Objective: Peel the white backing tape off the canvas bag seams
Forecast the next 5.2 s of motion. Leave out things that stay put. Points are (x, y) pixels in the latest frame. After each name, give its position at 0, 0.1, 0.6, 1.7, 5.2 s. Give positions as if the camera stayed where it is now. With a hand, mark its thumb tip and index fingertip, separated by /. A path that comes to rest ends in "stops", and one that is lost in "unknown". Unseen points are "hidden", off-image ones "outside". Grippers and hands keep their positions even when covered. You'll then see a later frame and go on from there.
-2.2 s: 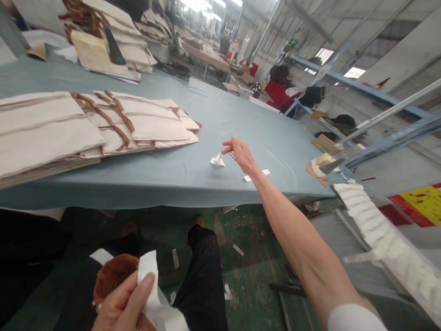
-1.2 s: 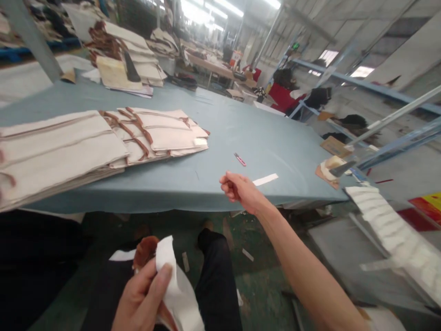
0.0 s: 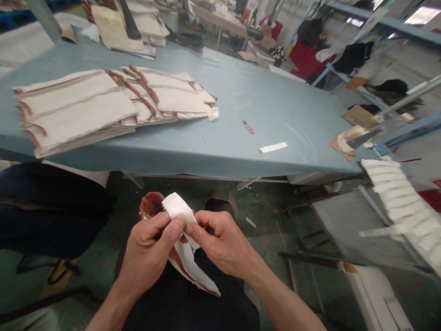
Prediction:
cream canvas bag with brown lining: (181, 253) (182, 254) (184, 256) (182, 259) (178, 244)
bent white backing tape strip: (179, 208) (182, 212) (190, 218) (194, 230) (221, 133)
left hand: (180, 220)/(181, 242) (177, 219)/(175, 245) (187, 223)/(181, 246) (192, 226)/(182, 244) (163, 210)/(164, 218)
right hand: (183, 226)/(196, 244) (185, 225)/(197, 242) (186, 228)/(209, 241) (195, 221)/(203, 233) (231, 137)/(229, 140)

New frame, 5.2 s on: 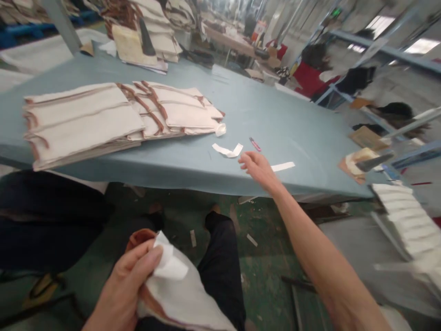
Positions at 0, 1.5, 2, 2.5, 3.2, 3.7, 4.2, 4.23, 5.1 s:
cream canvas bag with brown lining: (176, 290) (154, 317) (157, 310) (168, 314) (185, 300) (177, 311) (178, 305) stops
wide white backing tape strip: (169, 262) (183, 272) (180, 278) (192, 288) (229, 266) (209, 282) (191, 287) stops
left hand: (162, 246)/(162, 250) (178, 288)/(173, 306) (166, 274)/(164, 276) (174, 272)/(170, 285) (216, 328)/(234, 289) (199, 275)/(205, 275) (199, 298)/(208, 300) (199, 297)/(206, 303) (194, 303)/outside
right hand: (238, 158)/(236, 160) (180, 292)/(177, 297) (179, 285)/(182, 292) (186, 290)/(203, 302) (255, 237)/(250, 264) (236, 272)/(231, 284) (207, 296)/(208, 279) (202, 304)/(204, 286) (188, 283)/(188, 294)

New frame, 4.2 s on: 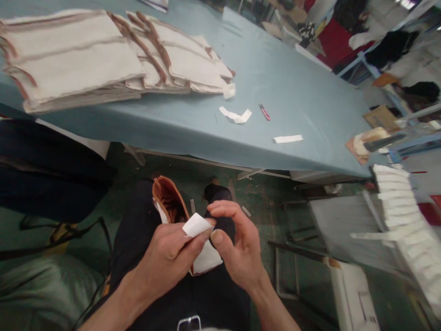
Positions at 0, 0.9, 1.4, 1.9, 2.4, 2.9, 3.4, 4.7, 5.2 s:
cream canvas bag with brown lining: (187, 234) (187, 234) (165, 227) (168, 219) (182, 223) (191, 237) (183, 238) (159, 220) (165, 231)
wide white backing tape strip: (197, 225) (197, 226) (195, 227) (200, 206) (221, 208) (207, 220) (196, 217) (188, 221) (182, 225)
narrow white backing tape strip: hidden hidden (154, 195) (142, 200) hidden hidden hidden hidden hidden
left hand: (205, 232)/(211, 238) (200, 237)/(190, 264) (134, 210)/(149, 238) (165, 221)/(166, 231) (184, 222)/(199, 226) (197, 218)/(179, 241) (193, 217)/(173, 240) (181, 226)/(187, 226) (170, 232)/(179, 237)
right hand: (211, 232)/(211, 222) (196, 219)/(195, 229) (197, 221)/(198, 229) (201, 204)/(202, 207) (226, 203)/(224, 209) (206, 215)/(208, 223) (197, 214)/(199, 220) (186, 220)/(191, 229) (172, 225)/(192, 233)

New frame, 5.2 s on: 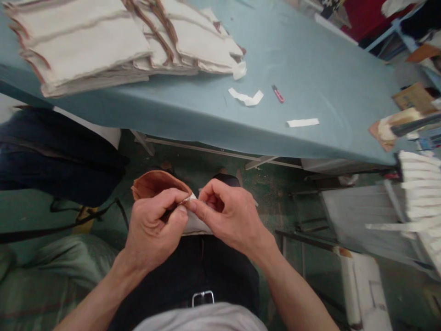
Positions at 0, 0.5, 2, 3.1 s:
cream canvas bag with brown lining: (178, 204) (183, 222) (178, 211) (192, 216)
wide white backing tape strip: (194, 200) (209, 243) (199, 244) (196, 256)
left hand: (182, 205)/(191, 212) (194, 213)/(189, 229) (177, 222)/(197, 222) (191, 222)/(170, 247)
right hand: (184, 199)/(203, 209) (198, 203)/(212, 221) (192, 220)/(200, 224) (198, 231)/(206, 237)

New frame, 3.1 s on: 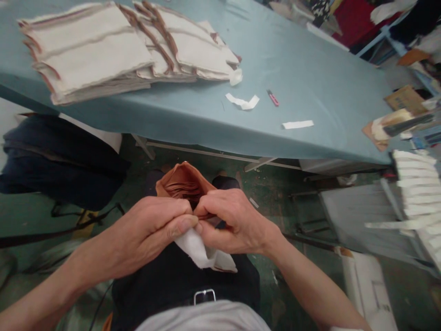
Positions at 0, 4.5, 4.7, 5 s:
cream canvas bag with brown lining: (193, 211) (210, 229) (208, 225) (203, 198)
right hand: (198, 226)/(206, 231) (208, 208)/(210, 211) (219, 194)/(222, 198) (233, 204)/(235, 213)

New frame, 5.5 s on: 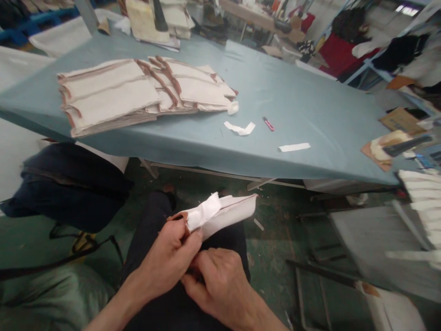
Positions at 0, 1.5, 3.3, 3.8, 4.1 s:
narrow white backing tape strip: (203, 211) (156, 221) hidden hidden hidden
flat cream canvas bag with brown trim: (109, 92) (109, 92) (116, 100) (132, 115) (180, 200)
right hand: (187, 265)/(192, 277) (256, 220)/(254, 217) unknown

